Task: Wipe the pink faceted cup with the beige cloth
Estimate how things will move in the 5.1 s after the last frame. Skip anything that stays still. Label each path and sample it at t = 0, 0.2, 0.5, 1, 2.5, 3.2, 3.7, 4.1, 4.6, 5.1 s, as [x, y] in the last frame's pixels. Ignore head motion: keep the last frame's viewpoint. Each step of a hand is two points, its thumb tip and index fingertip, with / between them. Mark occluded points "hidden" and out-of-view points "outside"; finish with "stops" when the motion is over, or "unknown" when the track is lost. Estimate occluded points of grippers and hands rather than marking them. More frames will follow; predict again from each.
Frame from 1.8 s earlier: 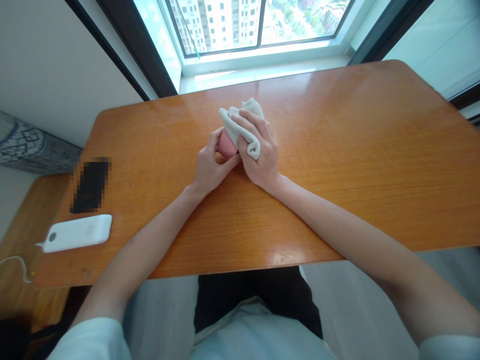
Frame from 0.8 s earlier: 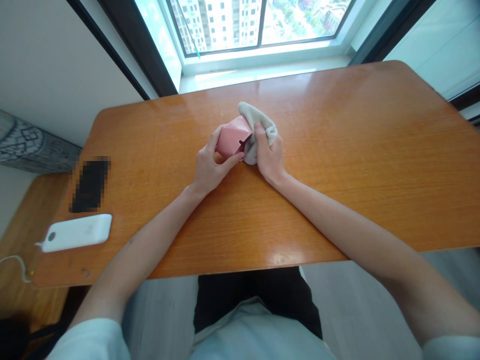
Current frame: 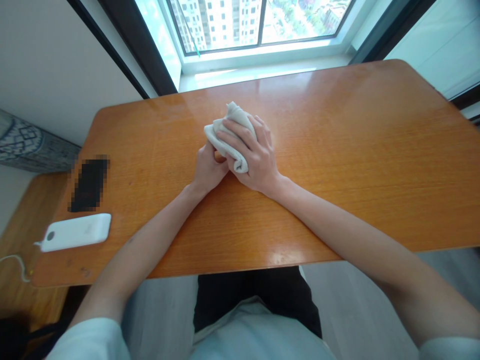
beige cloth: [231, 135] [242, 125] [252, 126] [254, 127] [256, 128] [241, 129] [242, 128] [254, 130] [232, 137] [228, 139]
left hand: [239, 154]/[227, 150] [243, 154]/[229, 134] [245, 156]/[229, 131] [245, 157]/[229, 128] [245, 157]/[228, 134] [244, 157]/[232, 143] [247, 155]/[230, 136] [245, 154]/[227, 131] [240, 157]/[229, 143] [238, 154]/[227, 158]
right hand: [226, 157]/[215, 135] [241, 140]/[231, 117] [254, 123]/[244, 121] [255, 125]/[245, 119] [261, 120]/[249, 131] [234, 151]/[226, 124] [242, 138]/[231, 117] [257, 120]/[246, 130] [226, 160]/[216, 136] [224, 161]/[213, 138]

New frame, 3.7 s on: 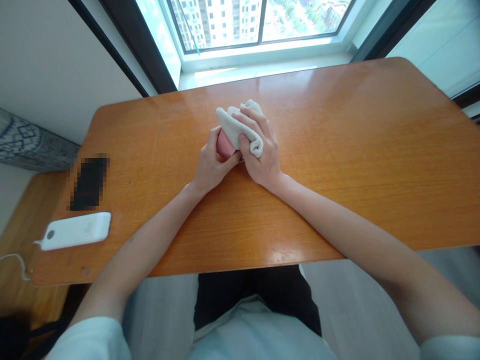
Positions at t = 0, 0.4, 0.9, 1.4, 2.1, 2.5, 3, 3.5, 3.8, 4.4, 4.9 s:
beige cloth: [242, 126] [255, 129] [232, 135] [228, 137] [254, 128] [252, 128] [224, 144] [243, 126] [254, 128] [249, 127] [224, 144]
left hand: [247, 154]/[230, 134] [246, 153]/[228, 129] [240, 156]/[229, 142] [238, 152]/[227, 156] [244, 151]/[227, 125] [244, 150]/[227, 126] [234, 149]/[226, 150] [243, 150]/[227, 131] stops
right hand: [243, 137]/[231, 115] [258, 119]/[247, 128] [226, 158]/[216, 134] [224, 159]/[213, 136] [258, 117]/[245, 125] [254, 123]/[243, 121] [222, 167]/[207, 145] [245, 133]/[233, 113] [257, 120]/[246, 126] [248, 131]/[240, 114] [222, 167]/[207, 144]

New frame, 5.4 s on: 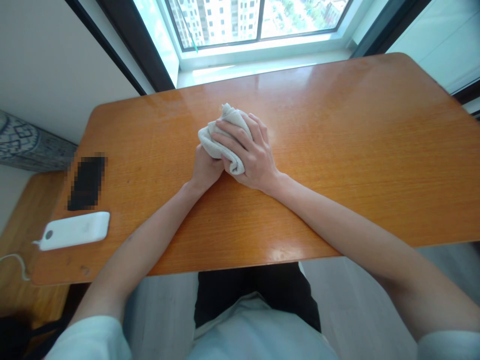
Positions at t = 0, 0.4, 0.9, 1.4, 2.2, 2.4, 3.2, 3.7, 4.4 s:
pink faceted cup: hidden hidden hidden [219, 150] [222, 140] [223, 139] [229, 135] [228, 135] [230, 144]
beige cloth: [226, 137] [226, 134] [229, 133] [231, 129] [238, 125] [240, 125] [252, 125] [253, 127] [246, 123]
right hand: [222, 159]/[209, 136] [222, 157]/[212, 133] [226, 153]/[215, 129] [228, 146]/[219, 122] [240, 134]/[229, 112] [243, 131]/[231, 108] [255, 119]/[244, 122] [256, 119]/[244, 122] [243, 139]/[235, 111]

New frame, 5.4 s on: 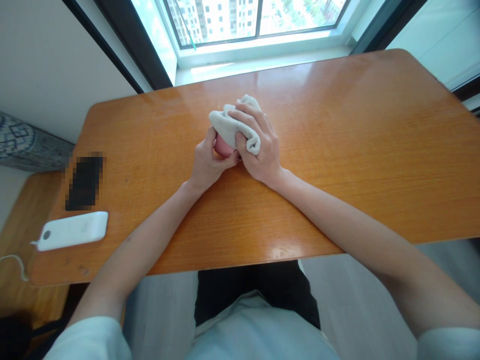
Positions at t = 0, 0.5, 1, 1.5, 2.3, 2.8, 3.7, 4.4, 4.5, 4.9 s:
pink faceted cup: [223, 144] [228, 137] [231, 134] [227, 139] [225, 143] [231, 133] [230, 134] hidden hidden hidden
beige cloth: [237, 123] [249, 121] [255, 124] [245, 122] [238, 122] [254, 123] [252, 123] [227, 134] stops
left hand: [240, 153]/[228, 135] [243, 154]/[228, 120] [245, 155]/[228, 120] [245, 157]/[228, 121] [244, 154]/[228, 129] [246, 155]/[227, 119] [243, 157]/[226, 118] [238, 154]/[221, 153] [238, 154]/[221, 155] [239, 154]/[223, 150]
right hand: [237, 136]/[227, 115] [253, 119]/[241, 118] [260, 117]/[249, 122] [247, 131]/[237, 109] [240, 133]/[227, 112] [258, 116]/[248, 121] [255, 118]/[243, 113] [219, 161]/[210, 135] [217, 166]/[210, 136] [219, 159]/[209, 134]

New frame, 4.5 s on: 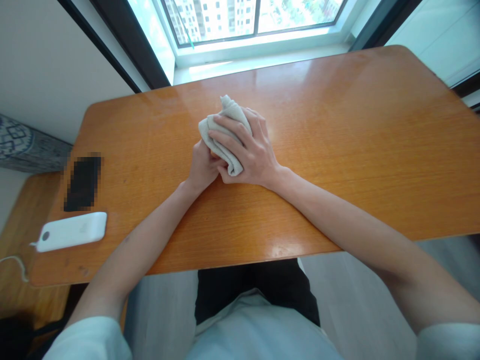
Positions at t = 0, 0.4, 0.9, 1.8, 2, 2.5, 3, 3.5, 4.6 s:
pink faceted cup: hidden hidden [220, 144] [228, 133] [229, 132] [225, 133] [218, 150] hidden [228, 131]
beige cloth: [225, 133] [225, 129] [232, 121] [247, 125] [249, 126] [243, 121] [228, 126] [226, 128] [251, 128]
left hand: [236, 153]/[219, 154] [237, 153]/[221, 150] [240, 153]/[224, 134] [242, 154]/[224, 117] [242, 155]/[223, 117] [239, 151]/[220, 117] [236, 152]/[224, 138] [235, 152]/[224, 143] [243, 154]/[223, 117]
right hand: [215, 166]/[207, 135] [217, 158]/[207, 133] [225, 140]/[217, 118] [257, 110]/[240, 115] [259, 108]/[243, 119] [232, 136]/[238, 101] [223, 155]/[209, 130] [221, 154]/[207, 136] [260, 111]/[243, 122]

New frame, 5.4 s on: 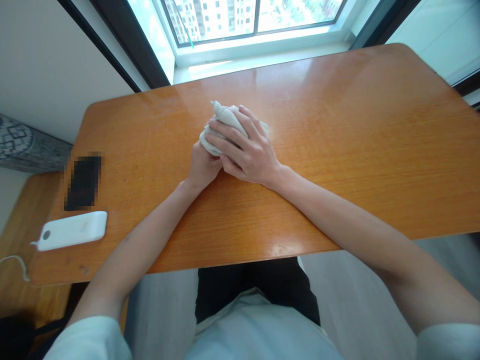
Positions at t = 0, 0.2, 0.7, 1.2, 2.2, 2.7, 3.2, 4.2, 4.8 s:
pink faceted cup: [226, 132] [225, 133] [224, 135] [228, 131] [223, 134] [221, 135] [220, 133] [226, 142] [231, 146]
beige cloth: [226, 128] [226, 129] [240, 120] [250, 126] [229, 127] [244, 126] [245, 128] [249, 130] [233, 138]
left hand: [232, 151]/[226, 145] [235, 150]/[224, 144] [242, 150]/[223, 118] [244, 163]/[224, 119] [240, 151]/[222, 121] [241, 150]/[223, 116] [239, 149]/[219, 116] [242, 157]/[230, 122] [247, 162]/[236, 139]
right hand: [217, 157]/[202, 140] [217, 154]/[206, 133] [242, 118]/[232, 107] [255, 113]/[241, 109] [226, 147]/[214, 124] [251, 112]/[236, 118] [249, 116]/[236, 119] [257, 115]/[244, 130] [234, 170]/[214, 130]

